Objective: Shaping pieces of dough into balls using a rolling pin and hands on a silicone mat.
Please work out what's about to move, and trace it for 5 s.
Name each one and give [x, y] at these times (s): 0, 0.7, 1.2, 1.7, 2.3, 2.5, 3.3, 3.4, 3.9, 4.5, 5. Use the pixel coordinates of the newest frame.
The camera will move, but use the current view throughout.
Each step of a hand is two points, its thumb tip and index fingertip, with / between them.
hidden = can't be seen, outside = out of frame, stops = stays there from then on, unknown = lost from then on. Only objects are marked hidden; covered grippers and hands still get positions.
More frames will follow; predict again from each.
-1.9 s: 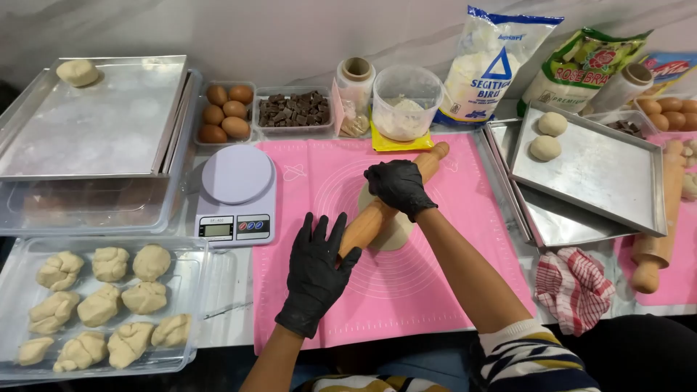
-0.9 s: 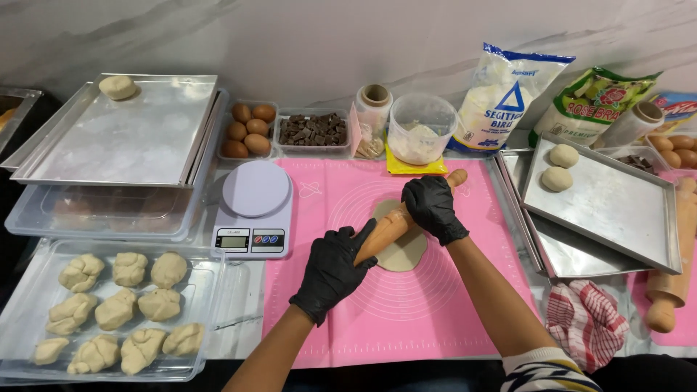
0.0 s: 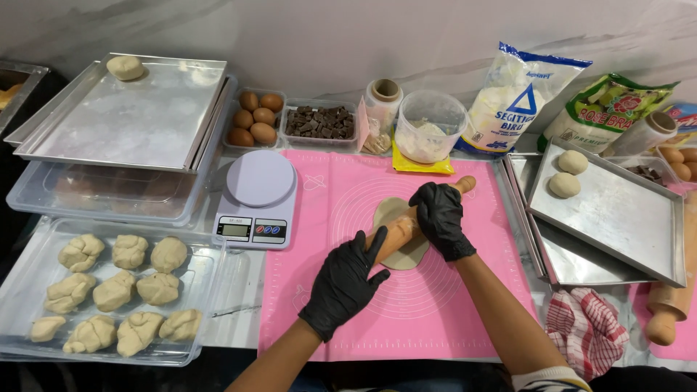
wooden rolling pin: [401, 230] [396, 227] [405, 251] [390, 213] [387, 212] [383, 208] [380, 205] [381, 212] [383, 218] [385, 206] [396, 233]
left hand: [387, 269]/[384, 231] [380, 263]/[378, 227] [394, 316]/[397, 267] [359, 231]/[349, 199] [354, 233]/[365, 194] [375, 213]/[369, 177] [360, 187]/[359, 177] [363, 203]/[363, 185] [375, 224]/[364, 197] [371, 186]/[363, 160] [381, 261]/[374, 208]
right hand: [418, 201]/[414, 200] [406, 200]/[402, 193] [443, 240]/[431, 217] [401, 178]/[407, 180] [404, 194]/[416, 201] [399, 192]/[412, 200] [396, 190]/[392, 179] [398, 205]/[392, 187] [400, 222]/[396, 199] [400, 192]/[401, 176] [408, 253]/[411, 218]

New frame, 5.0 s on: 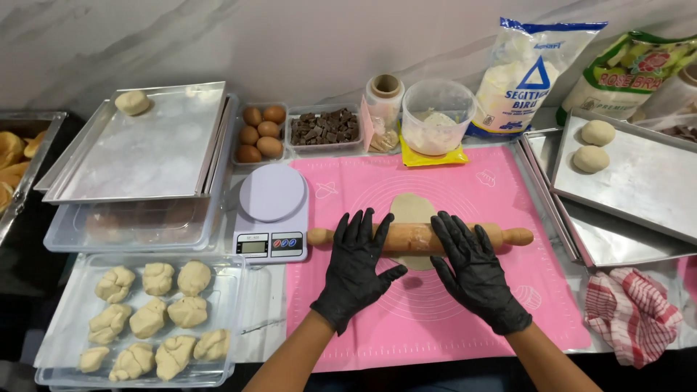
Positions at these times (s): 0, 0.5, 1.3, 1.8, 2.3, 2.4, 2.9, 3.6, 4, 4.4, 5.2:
wooden rolling pin: [418, 237] [416, 195] [418, 187] [417, 173] [415, 168] [416, 166] [415, 166] [417, 166] [419, 166] stops
left hand: [406, 268]/[392, 214] [401, 164]/[377, 175] [377, 144]/[370, 161] [373, 138]/[371, 153] [409, 162]/[401, 137] [410, 163]/[399, 140] [410, 173]/[397, 145] [412, 174]/[401, 145] [413, 171]/[401, 146] [411, 166]/[399, 145] [408, 160]/[399, 136]
right hand: [434, 256]/[432, 220] [429, 170]/[440, 176] [420, 170]/[428, 168] [415, 176]/[421, 158] [424, 171]/[431, 156] [415, 175]/[425, 155] [419, 182]/[419, 150] [425, 181]/[422, 149] [429, 182]/[425, 149] [438, 179]/[434, 147] [415, 198]/[399, 174]

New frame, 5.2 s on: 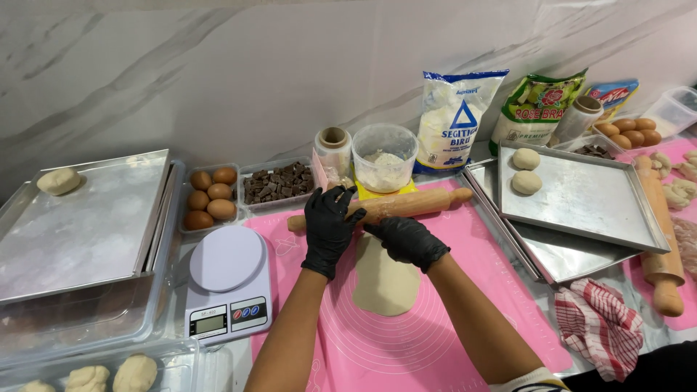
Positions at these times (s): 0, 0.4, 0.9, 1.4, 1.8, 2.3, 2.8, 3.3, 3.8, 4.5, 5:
left hand: [365, 207]/[353, 184] [364, 207]/[357, 187] [364, 206]/[360, 189] [363, 208]/[360, 191] [315, 183]/[311, 179] [259, 178]/[261, 178] [257, 184]/[259, 186] [270, 163]/[269, 160] [393, 262]/[392, 257] [395, 268]/[391, 263] [370, 231]/[374, 226]
right hand: [379, 244]/[359, 221] [369, 257]/[357, 228] [378, 240]/[360, 224] [417, 228]/[407, 193] [420, 243]/[412, 211] stops

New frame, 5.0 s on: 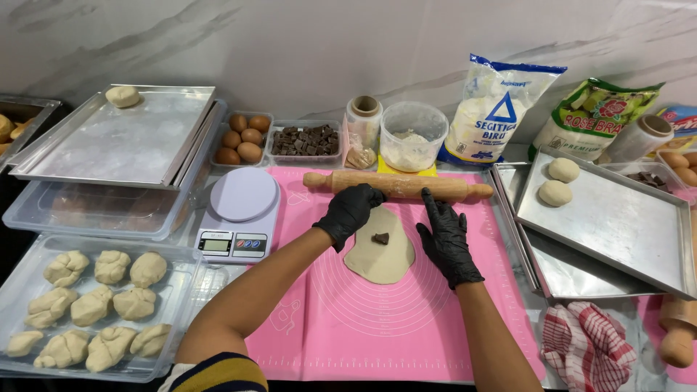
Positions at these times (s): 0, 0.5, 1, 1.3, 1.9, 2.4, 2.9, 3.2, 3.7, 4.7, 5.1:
piece of pale dough: [380, 248] [379, 248] [386, 252] [388, 250] [391, 259] [384, 253] [389, 258] [385, 252] [389, 258] stops
left hand: [375, 204]/[381, 201] [379, 204]/[375, 204] [393, 239]/[385, 230] [391, 252]/[380, 256] [411, 229]/[405, 223] [409, 219]/[402, 220] [388, 250]/[384, 252] [387, 277]/[393, 256] [414, 248]/[416, 237] [400, 253]/[399, 255] [385, 261]/[391, 238]
right hand: [420, 227]/[425, 191] [420, 227]/[426, 191] [419, 226]/[426, 190] [419, 226]/[425, 190] [420, 226]/[426, 191] [418, 225]/[424, 191] [418, 227]/[424, 192] [419, 228]/[425, 193] [422, 226]/[429, 193] [423, 226]/[429, 194] [412, 225]/[413, 199]

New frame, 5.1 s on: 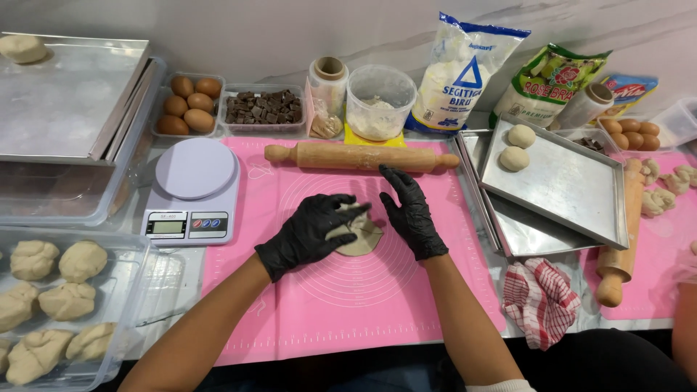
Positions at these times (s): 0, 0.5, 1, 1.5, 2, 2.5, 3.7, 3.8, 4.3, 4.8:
left hand: [355, 233]/[360, 209] [336, 204]/[330, 199] [358, 228]/[359, 228] [366, 226]/[350, 205] [334, 230]/[328, 229] [326, 231]/[326, 229] [347, 263]/[348, 253] [354, 256]/[352, 247] [354, 211]/[345, 202] [354, 209]/[343, 188]
right hand: [381, 195]/[382, 168] [376, 202]/[376, 168] [375, 203]/[376, 168] [380, 198]/[380, 169] [379, 200]/[378, 171] [378, 200]/[377, 173] [378, 201]/[374, 175] [378, 200]/[375, 175] [376, 215]/[380, 209] [372, 233]/[374, 227]

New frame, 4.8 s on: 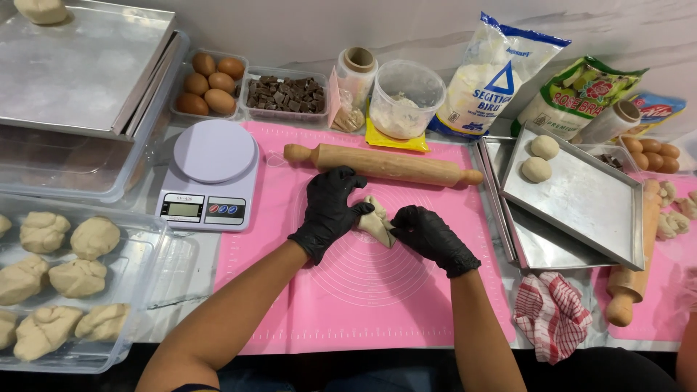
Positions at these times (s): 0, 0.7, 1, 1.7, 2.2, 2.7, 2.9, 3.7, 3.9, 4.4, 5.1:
wooden rolling pin: [384, 166] [384, 166] [384, 166] [382, 173] [398, 187] [490, 264] [484, 240] [493, 242] stops
piece of pale dough: [375, 222] [374, 225] [385, 235] [374, 213] [373, 217] [368, 216] [366, 218] [371, 219] [372, 224] [369, 237] hidden
left hand: [374, 207]/[364, 184] [368, 205]/[363, 200] [399, 250]/[390, 226] [381, 216]/[367, 197] [382, 224]/[372, 201] [375, 207]/[372, 185] [351, 189]/[352, 176] [317, 174]/[314, 168] [319, 181]/[318, 174] [320, 186]/[322, 174] [321, 192]/[325, 176]
right hand: [390, 233]/[393, 226] [369, 214]/[375, 199] [380, 204]/[382, 194] [399, 200]/[407, 161] [409, 209]/[419, 172] [481, 279]/[513, 246] [469, 249]/[499, 222] [356, 236]/[361, 204] [365, 234]/[366, 218] [370, 212]/[370, 190] [342, 228]/[336, 206]

